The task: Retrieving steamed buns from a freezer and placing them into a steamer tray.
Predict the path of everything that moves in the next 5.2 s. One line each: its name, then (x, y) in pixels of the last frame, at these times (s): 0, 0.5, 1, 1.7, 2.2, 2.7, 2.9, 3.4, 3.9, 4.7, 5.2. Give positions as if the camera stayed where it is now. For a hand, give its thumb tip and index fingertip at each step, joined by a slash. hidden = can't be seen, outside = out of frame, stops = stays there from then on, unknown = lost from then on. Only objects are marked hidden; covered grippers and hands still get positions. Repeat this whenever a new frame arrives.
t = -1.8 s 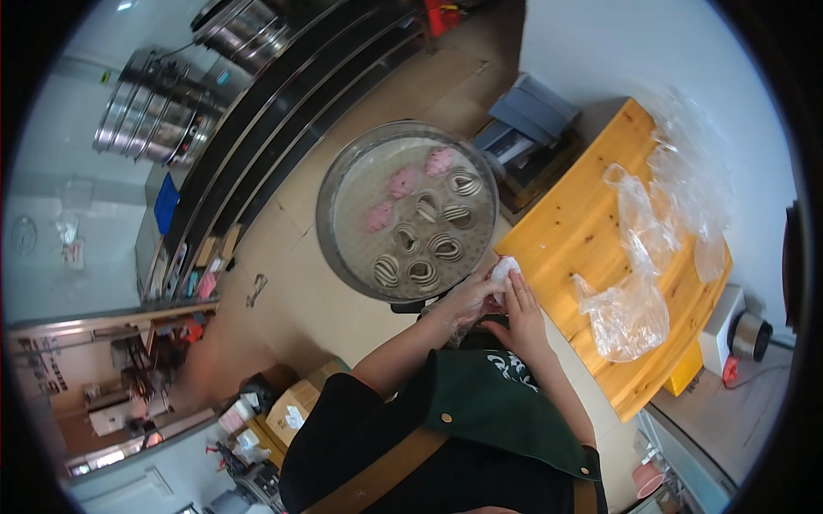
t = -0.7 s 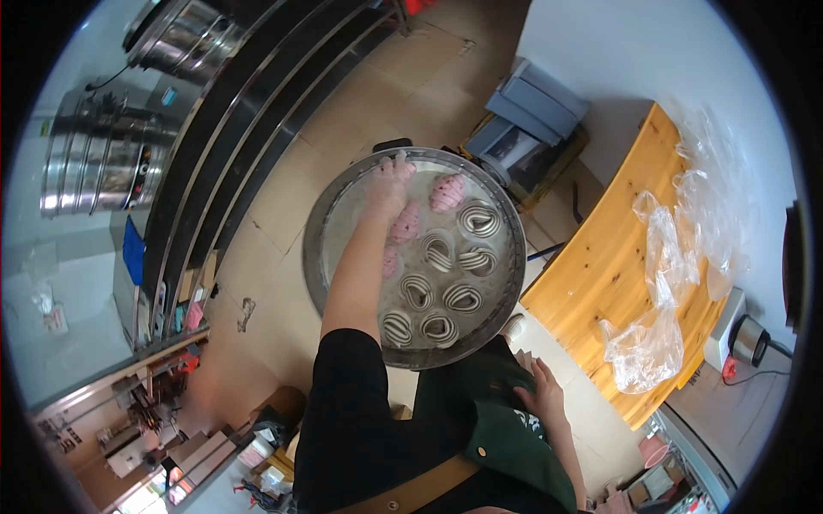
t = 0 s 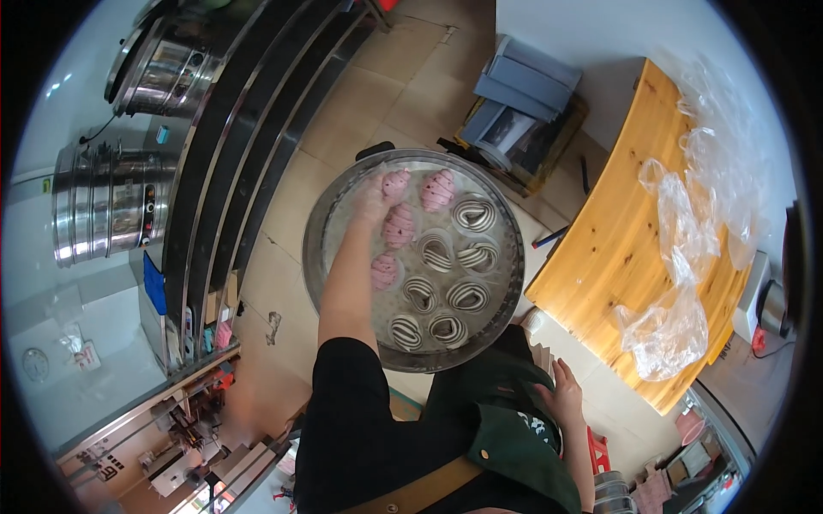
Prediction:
clear plastic bag: (666, 334) (666, 334) (666, 334) (635, 345) (610, 429) (663, 392) (653, 368) (648, 382) (666, 356) (661, 384) (659, 404)
clear plastic bag: (682, 225) (682, 225) (682, 225) (682, 225) (675, 227) (664, 351) (647, 340) (631, 319) (631, 371) (668, 311) (710, 342)
left hand: (396, 197)/(384, 172) (468, 234)/(455, 211) (612, 346)/(643, 317) (638, 282)/(651, 261) (682, 254)/(683, 246) (646, 357)/(647, 355) (626, 346)/(626, 341) (640, 285)/(632, 261) (659, 328)/(655, 322) (640, 304)/(640, 297) (691, 339)/(701, 337)
right hand: (538, 387)/(557, 361) (570, 384)/(590, 371) (683, 362)/(715, 366) (638, 379)/(641, 374) (596, 436)/(596, 432) (648, 398)/(647, 397) (639, 380)/(643, 378) (641, 390)/(643, 377) (646, 389)/(644, 368) (654, 398)/(652, 391) (650, 412)/(650, 405)

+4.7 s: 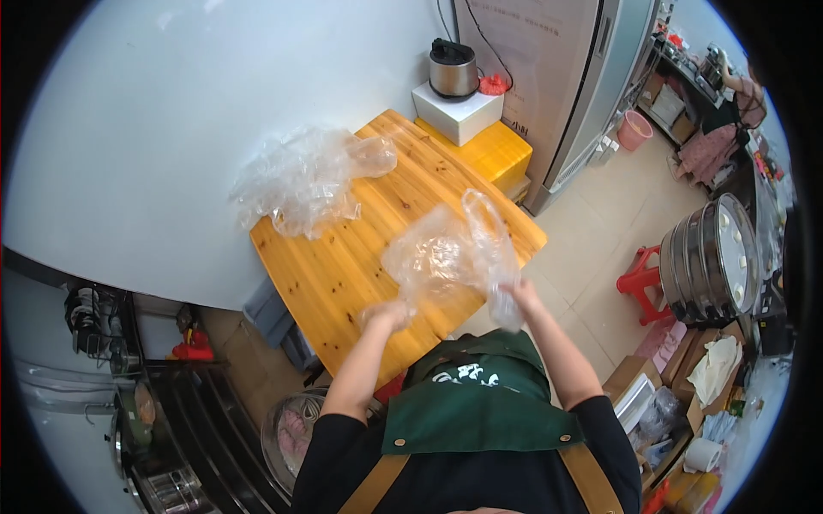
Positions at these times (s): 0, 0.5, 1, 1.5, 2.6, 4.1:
clear plastic bag: (496, 263) (509, 270) (493, 263) (468, 264) (480, 278) (545, 315)
clear plastic bag: (432, 254) (422, 230) (436, 263) (432, 266) hidden hidden
clear plastic bag: (370, 157) (370, 157) (370, 157) (370, 157) (370, 157) (432, 183)
left hand: (409, 297)/(408, 292) (398, 273)/(401, 258) (362, 302)/(353, 292) (452, 308)/(442, 271) (460, 311)/(454, 293) (468, 250)/(466, 228)
right hand: (500, 279)/(502, 275) (505, 291)/(503, 287) (530, 293)/(526, 287) (469, 283)/(464, 274) (455, 303)/(460, 309) (555, 317)/(548, 315)

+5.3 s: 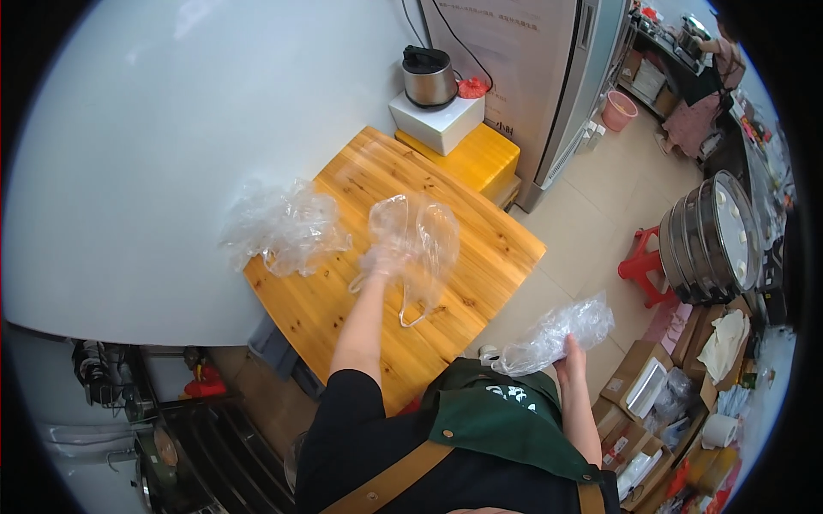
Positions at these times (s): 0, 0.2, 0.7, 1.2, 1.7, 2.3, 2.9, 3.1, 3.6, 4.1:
clear plastic bag: (556, 337) (557, 338) (552, 336) (562, 344) (561, 342) (562, 336) (548, 327) (542, 321) (576, 299) (560, 285)
clear plastic bag: (414, 247) (427, 248) (424, 249) (432, 243) (479, 251) (473, 188) (456, 294) (462, 266) (503, 248) (537, 255)
left hand: (411, 257)/(381, 239) (442, 284)/(420, 254) (401, 267)/(383, 255) (406, 253)/(394, 247) (475, 268)/(464, 249) (445, 208)/(452, 190) (435, 269)/(443, 265) (428, 273)/(434, 266) (466, 274)/(473, 260) (515, 297)/(524, 271)
right hand: (569, 334)/(564, 331) (568, 338)/(564, 335) (564, 336)/(559, 334) (570, 344)/(567, 343) (568, 345)/(566, 342) (572, 337)/(570, 334) (559, 327)/(559, 325) (552, 319)/(548, 318) (585, 302)/(577, 300) (552, 302)/(541, 301)

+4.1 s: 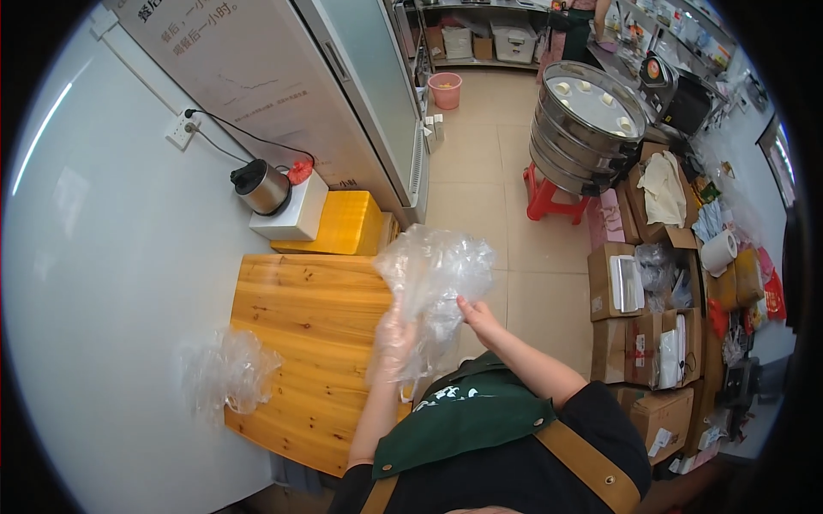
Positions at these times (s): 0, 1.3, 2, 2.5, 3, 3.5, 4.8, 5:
clear plastic bag: (450, 283) (381, 353) (192, 440) (194, 374) (236, 378) hidden hidden hidden
left hand: (412, 321)/(406, 296) (408, 368)/(389, 363) (212, 438)/(205, 443) (188, 383)/(176, 372) (242, 376)/(230, 374) (217, 406)/(203, 404) (501, 465)/(495, 470) (528, 475)/(524, 477)
right hand: (455, 300)/(452, 303) (411, 363)/(407, 368) (428, 324)/(430, 327) (438, 350)/(442, 350) (447, 365)/(452, 359) (427, 365)/(434, 356) (510, 365)/(500, 358) (513, 380)/(502, 374)

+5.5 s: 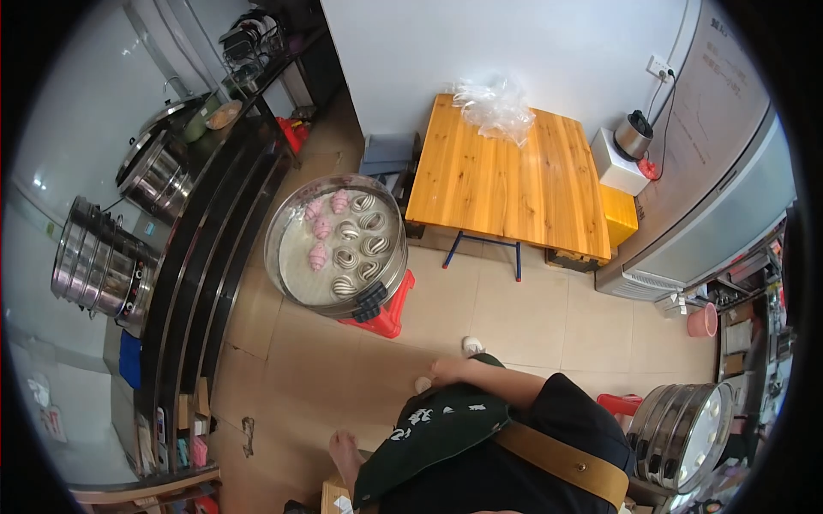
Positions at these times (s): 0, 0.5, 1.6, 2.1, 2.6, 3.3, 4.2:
left hand: (347, 432)/(352, 434) (355, 402)/(359, 411) (466, 288)/(458, 294) (471, 294)/(463, 300) (373, 357)/(374, 366) (385, 444)/(391, 446) (276, 411)/(284, 417)
right hand: (435, 382)/(438, 372) (441, 351)/(446, 330) (579, 475)/(563, 471) (615, 454)/(598, 451) (582, 371)/(578, 383) (450, 278)/(457, 280) (313, 333)/(316, 327)

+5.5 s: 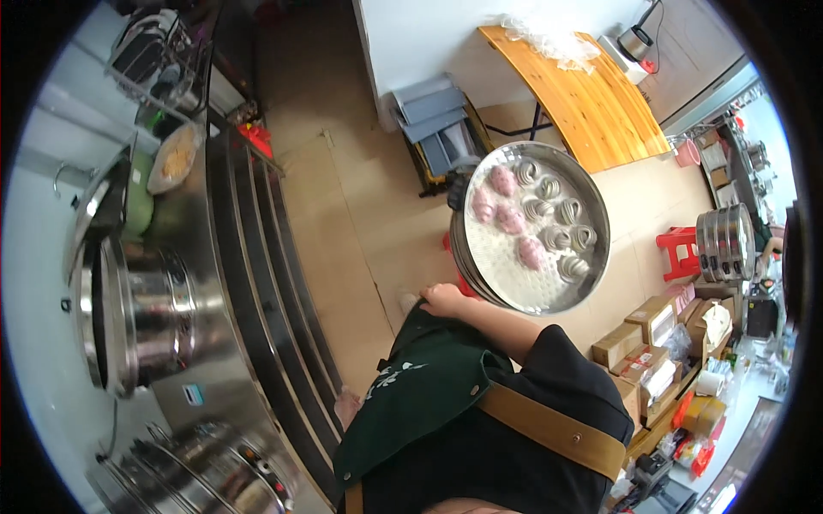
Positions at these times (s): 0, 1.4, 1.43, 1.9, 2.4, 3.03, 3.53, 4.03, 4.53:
left hand: (345, 389)/(353, 396) (256, 96)/(257, 99) (251, 90)/(253, 93) (289, 38)/(291, 36) outside (332, 5)/(332, 6) outside outside outside
right hand: (422, 310)/(424, 299) (377, 86)/(378, 92) (374, 81)/(373, 86) outside outside (318, 31)/(310, 38) outside outside outside

